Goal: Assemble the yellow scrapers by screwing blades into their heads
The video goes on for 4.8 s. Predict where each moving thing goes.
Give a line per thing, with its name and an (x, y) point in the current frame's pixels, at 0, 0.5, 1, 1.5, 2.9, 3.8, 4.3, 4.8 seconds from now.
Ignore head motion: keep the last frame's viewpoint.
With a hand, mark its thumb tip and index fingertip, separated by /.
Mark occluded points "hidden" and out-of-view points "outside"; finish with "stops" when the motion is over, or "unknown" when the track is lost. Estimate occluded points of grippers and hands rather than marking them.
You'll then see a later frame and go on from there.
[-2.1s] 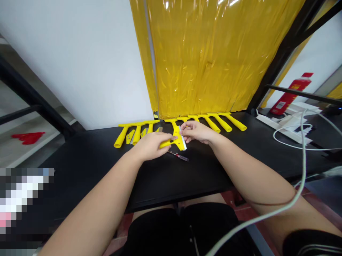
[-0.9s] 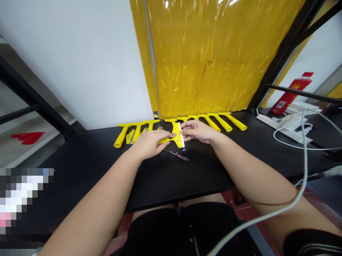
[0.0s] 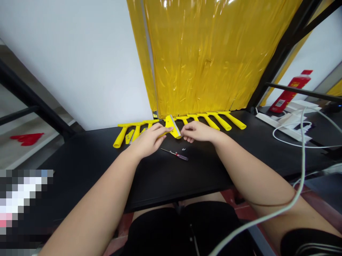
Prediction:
yellow scraper with metal blade: (165, 132) (162, 132) (156, 136) (161, 133) (171, 140) (157, 132) (158, 132) (162, 133)
yellow blade clamp plate: (172, 127) (171, 124) (171, 126) (171, 127) (180, 137) (164, 125) (165, 126) (169, 127)
left hand: (165, 136)/(173, 130) (167, 134)/(172, 126) (163, 128)/(160, 123) (165, 136)/(171, 133) (171, 143)/(180, 144) (158, 133)/(164, 129) (160, 134)/(164, 129) (164, 136)/(169, 131)
right hand: (179, 135)/(181, 138) (185, 149)/(182, 151) (184, 147)/(181, 149) (178, 154)/(175, 154) (175, 130)/(182, 125) (173, 151)/(171, 152) (173, 152)/(171, 154) (174, 134)/(175, 134)

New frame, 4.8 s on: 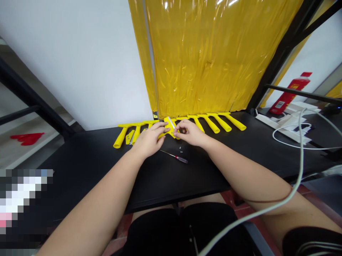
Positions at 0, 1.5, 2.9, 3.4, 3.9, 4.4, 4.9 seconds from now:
yellow blade clamp plate: (170, 127) (171, 128) (171, 128) (172, 129) (173, 129) (174, 125) (183, 127)
right hand: (175, 135)/(175, 134) (175, 136)/(174, 134) (174, 140)/(176, 136) (173, 140)/(178, 137) (176, 137)/(179, 131) (179, 129)/(181, 127) (187, 124)/(189, 122)

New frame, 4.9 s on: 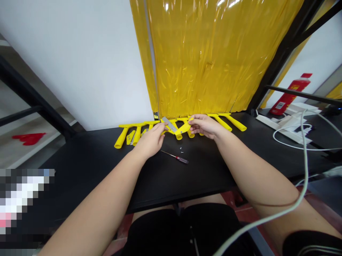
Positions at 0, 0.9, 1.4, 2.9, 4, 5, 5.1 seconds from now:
yellow blade clamp plate: (184, 128) (191, 138) (194, 144) (185, 125) (175, 128) (177, 132) (176, 132)
left hand: (163, 135)/(169, 130) (163, 136)/(168, 131) (164, 136)/(170, 132) (163, 137)/(169, 130) (168, 139)/(174, 136) (169, 140)/(178, 134) (169, 139)/(177, 134)
right hand: (187, 124)/(190, 122) (190, 134)/(192, 132) (193, 141)/(193, 138) (191, 126)/(190, 121) (176, 131)/(180, 130) stops

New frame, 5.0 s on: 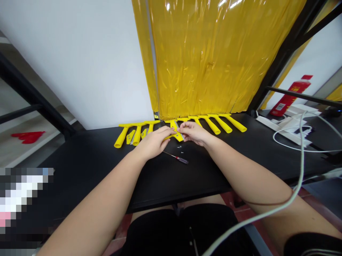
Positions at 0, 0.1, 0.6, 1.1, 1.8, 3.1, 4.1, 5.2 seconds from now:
yellow scraper with metal blade: (168, 137) (168, 136) (167, 136) (165, 135) (169, 138) (155, 140) (159, 139) (161, 144)
yellow blade clamp plate: (177, 132) (176, 132) (175, 132) (174, 130) (178, 134) (164, 122) hidden hidden
small silver screw: (181, 146) (181, 146) (181, 146) hidden hidden hidden (177, 124) hidden
left hand: (169, 140)/(178, 134) (169, 139)/(177, 134) (168, 139)/(176, 135) (167, 138)/(174, 134) (169, 141)/(177, 139) (164, 129)/(164, 123) (168, 130)/(164, 122) (170, 134)/(165, 126)
right hand: (175, 130)/(181, 130) (177, 130)/(180, 129) (177, 129)/(179, 132) (183, 148)/(182, 148) (177, 130)/(182, 126) (181, 142)/(180, 141) (176, 126)/(178, 125) (178, 131)/(183, 126)

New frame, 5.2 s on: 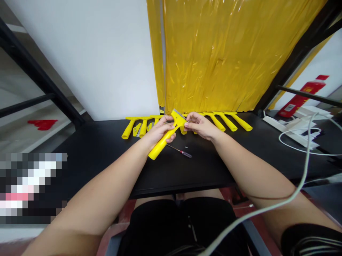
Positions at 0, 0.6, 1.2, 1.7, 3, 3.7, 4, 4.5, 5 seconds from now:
yellow scraper with metal blade: (166, 137) (165, 136) (169, 138) (172, 133) (169, 136) stops
left hand: (176, 128)/(171, 120) (174, 126)/(169, 118) (180, 130)/(173, 122) (182, 133)/(180, 125) (178, 128)/(175, 123) (178, 129)/(175, 124) (178, 129)/(175, 124) (177, 127)/(173, 121) (180, 126)/(172, 121)
right hand: (184, 126)/(188, 121) (183, 122)/(184, 123) (180, 118)/(183, 120) (180, 116)/(181, 123) (179, 121)/(181, 123) (181, 118)/(183, 121) (180, 119)/(183, 121) stops

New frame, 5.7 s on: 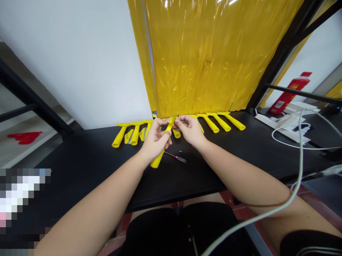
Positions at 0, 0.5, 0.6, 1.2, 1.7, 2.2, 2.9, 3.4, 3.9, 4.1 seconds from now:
yellow scraper with metal blade: (164, 142) (165, 140) (165, 140) (163, 142) (161, 142) (158, 140) (157, 140) (158, 139) (160, 142) (162, 142)
left hand: (173, 132)/(167, 126) (172, 133)/(170, 126) (173, 133)/(170, 127) (172, 132)/(166, 126) (169, 130)/(162, 123) (166, 129)/(160, 121) (164, 129)/(162, 121) (166, 130)/(162, 123) (173, 132)/(161, 124) (174, 132)/(162, 126)

